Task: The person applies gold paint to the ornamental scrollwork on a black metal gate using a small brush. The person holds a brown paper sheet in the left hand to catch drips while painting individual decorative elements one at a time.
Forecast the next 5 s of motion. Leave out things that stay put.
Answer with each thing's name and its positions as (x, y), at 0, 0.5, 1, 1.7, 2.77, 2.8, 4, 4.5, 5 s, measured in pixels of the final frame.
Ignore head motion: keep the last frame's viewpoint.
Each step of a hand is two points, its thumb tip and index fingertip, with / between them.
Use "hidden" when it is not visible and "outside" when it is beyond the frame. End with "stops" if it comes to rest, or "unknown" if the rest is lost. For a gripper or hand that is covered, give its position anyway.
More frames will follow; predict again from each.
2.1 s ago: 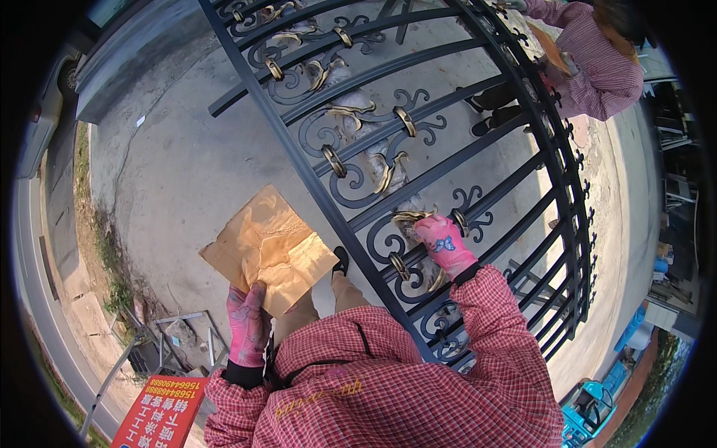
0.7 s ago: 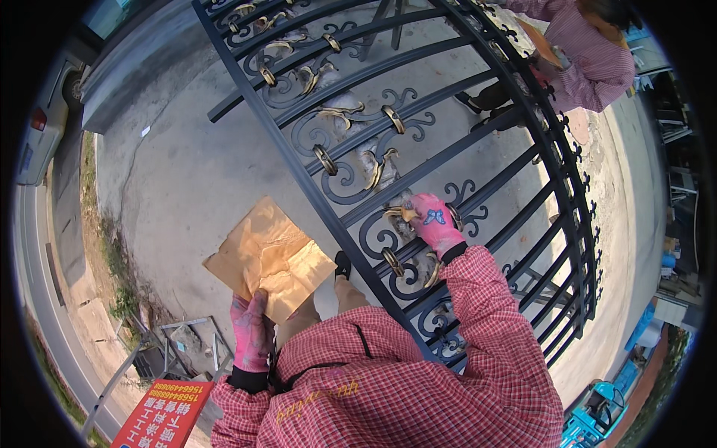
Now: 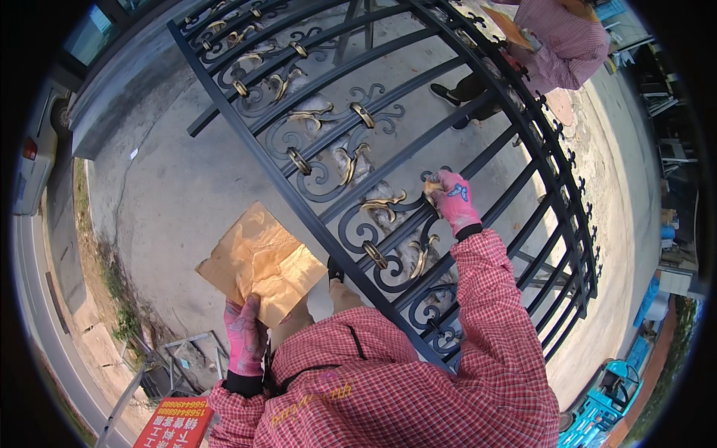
gold-stained brown paper sheet: (262, 263) (260, 262) (263, 257) (267, 268) (324, 343) stops
small gold-stained paint sponge: (431, 188) (429, 197) (437, 211) (450, 228) (389, 359) (387, 360) (461, 270) (464, 267) (453, 272)
left hand: (251, 296)/(245, 274) (252, 293)/(243, 273) (253, 291)/(244, 267) (256, 298)/(248, 275) (305, 365)/(308, 342) (310, 366)/(313, 343) (319, 370)/(309, 345) (319, 373)/(306, 348) (317, 374)/(308, 352)
right hand: (438, 193)/(436, 180) (436, 202)/(434, 197) (446, 218)/(444, 209) (448, 232)/(450, 222) (387, 365)/(395, 351) (386, 366)/(393, 354) (465, 272)/(467, 261) (462, 270)/(463, 260) (451, 278)/(454, 268)

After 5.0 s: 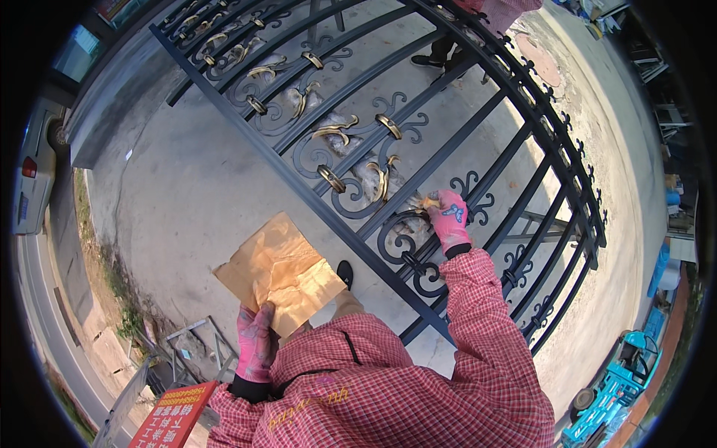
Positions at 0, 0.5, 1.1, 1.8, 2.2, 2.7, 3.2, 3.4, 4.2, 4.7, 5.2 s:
gold-stained brown paper sheet: (280, 273) (279, 272) (278, 271) (278, 270) (279, 270) (281, 271) (283, 272) (288, 272) (307, 291) (318, 307) (344, 323)
small gold-stained paint sponge: (428, 203) (423, 206) (414, 213) (438, 196) (437, 199) (423, 214) (470, 217) (477, 240) (465, 238) (466, 256) (457, 253)
left hand: (266, 303)/(262, 283) (268, 303)/(264, 281) (266, 301)/(262, 280) (265, 301)/(261, 280) (266, 301)/(261, 280) (269, 301)/(263, 279) (271, 302)/(265, 281) (274, 302)/(266, 279) (292, 321)/(285, 295) (303, 335)/(295, 309) (337, 356)/(323, 330)
right hand: (426, 209)/(429, 198) (415, 214)/(423, 203) (410, 217)/(423, 209) (434, 203)/(438, 194) (439, 204)/(438, 193) (429, 225)/(425, 224) (469, 227)/(472, 211) (476, 245)/(479, 232) (467, 242)/(465, 231) (466, 262)/(466, 251) (459, 257)/(457, 250)

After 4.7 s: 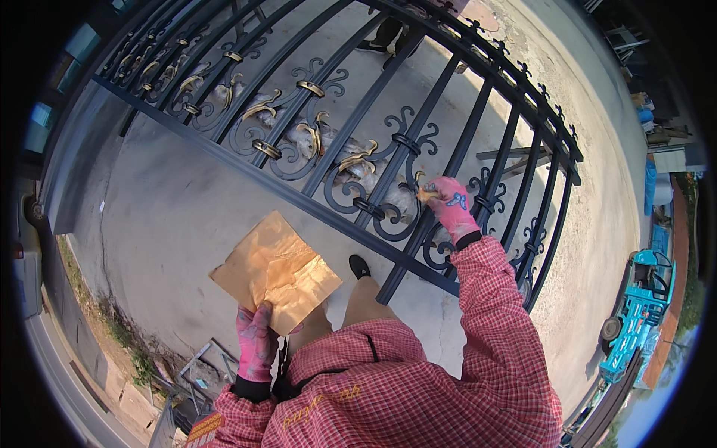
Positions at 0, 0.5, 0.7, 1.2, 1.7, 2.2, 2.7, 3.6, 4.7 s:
gold-stained brown paper sheet: (276, 272) (304, 282) (312, 284) (310, 293) (318, 289) (323, 282) (318, 283) (317, 290) (332, 272)
small gold-stained paint sponge: (427, 194) (419, 195) (414, 197) (413, 197) (423, 186) (420, 183) (421, 184) (408, 197) (394, 213)
left hand: (264, 303)/(256, 281) (303, 318)/(288, 296) (312, 319)/(294, 298) (314, 328)/(296, 309) (322, 323)/(303, 305) (326, 318)/(308, 301) (324, 317)/(307, 300) (322, 321)/(304, 303) (333, 304)/(317, 286)
right hand: (430, 200)/(426, 188) (422, 198)/(417, 192) (417, 205)/(412, 199) (415, 203)/(411, 196) (429, 194)/(421, 184) (423, 188)/(419, 179) (424, 186)/(420, 177) (408, 195)/(404, 188) (399, 223)/(390, 200)

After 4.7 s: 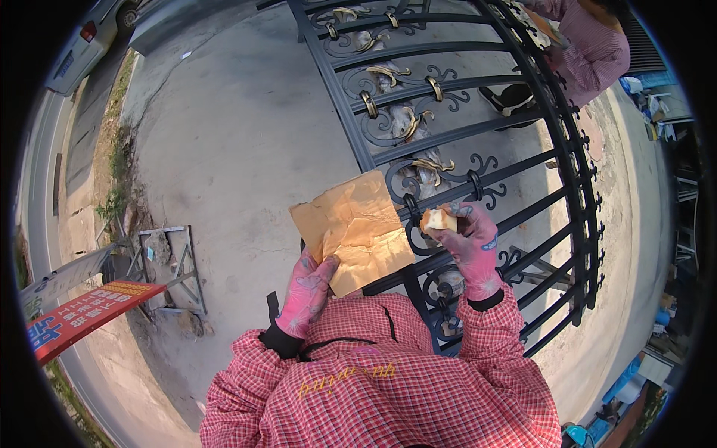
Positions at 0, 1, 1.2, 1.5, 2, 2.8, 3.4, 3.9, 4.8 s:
gold-stained brown paper sheet: (353, 232) (308, 224) (303, 222) (302, 219) (298, 218) (309, 228) (322, 230) (361, 229) (378, 188)
small gold-stained paint sponge: (438, 221) (423, 201) (420, 208) (416, 198) (420, 209) (426, 232) (424, 234) (450, 226) (491, 197)
left hand: (334, 257)/(330, 235) (289, 247)/(290, 229) (285, 248)/(286, 230) (282, 243)/(282, 227) (279, 243)/(280, 226) (292, 251)/(292, 234) (303, 255)/(303, 236) (340, 250)/(339, 229) (358, 201)/(360, 187)
right hand: (437, 231)/(443, 208) (422, 206)/(425, 196) (419, 211)/(423, 203) (419, 206)/(422, 195) (418, 213)/(422, 204) (425, 233)/(429, 223) (421, 235)/(425, 225) (444, 234)/(451, 219) (487, 202)/(490, 193)

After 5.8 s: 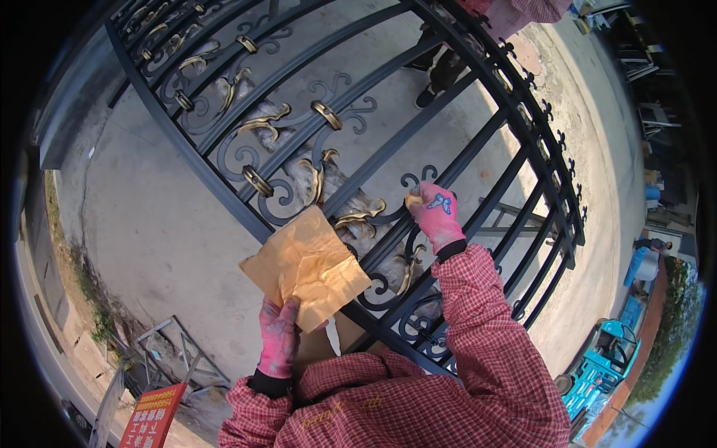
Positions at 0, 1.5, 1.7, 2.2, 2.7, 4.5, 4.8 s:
gold-stained brown paper sheet: (306, 268) (317, 266) (319, 268) (323, 278) (354, 337) (373, 379) (368, 379)
small gold-stained paint sponge: (413, 199) (426, 220) (431, 229) (427, 236) (463, 354) (468, 294) (470, 289)
left hand: (293, 298)/(288, 277) (303, 297)/(296, 274) (302, 298)/(294, 276) (312, 308)/(302, 282) (332, 361)/(333, 333) (372, 408)/(353, 383) (368, 409)/(347, 383)
right hand: (414, 204)/(417, 194) (427, 230)/(431, 219) (425, 233)/(430, 223) (427, 241)/(434, 229) (461, 358)/(471, 341) (469, 296)/(473, 286) (469, 294)/(474, 284)

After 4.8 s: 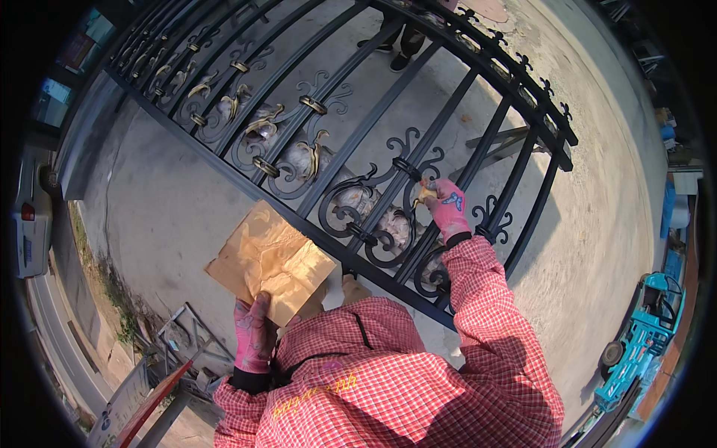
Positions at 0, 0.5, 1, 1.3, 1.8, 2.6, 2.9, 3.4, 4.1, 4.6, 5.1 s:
gold-stained brown paper sheet: (270, 262) (270, 257) (280, 286) (285, 297) (287, 304) (291, 296) (293, 292) (291, 291) (259, 271) (249, 274) (252, 278)
small gold-stained paint sponge: (426, 193) (413, 216) (407, 205) (416, 221) (412, 232) (416, 219) (421, 200) (424, 195) (380, 161) (383, 163) (369, 169)
left hand: (262, 294)/(255, 272) (259, 286)/(257, 266) (276, 316)/(270, 297) (283, 329)/(275, 309) (289, 336)/(277, 317) (294, 329)/(282, 310) (294, 326)/(281, 306) (293, 325)/(282, 306) (257, 301)/(252, 283) (246, 303)/(242, 288) (249, 308)/(245, 293)
right hand: (427, 199)/(428, 185) (416, 224)/(416, 213) (413, 211)/(408, 202) (420, 223)/(413, 217) (416, 230)/(411, 223) (426, 214)/(422, 204) (425, 208)/(423, 197) (426, 202)/(425, 190) (384, 160)/(374, 155) (389, 163)/(377, 159) (371, 175)/(364, 166)

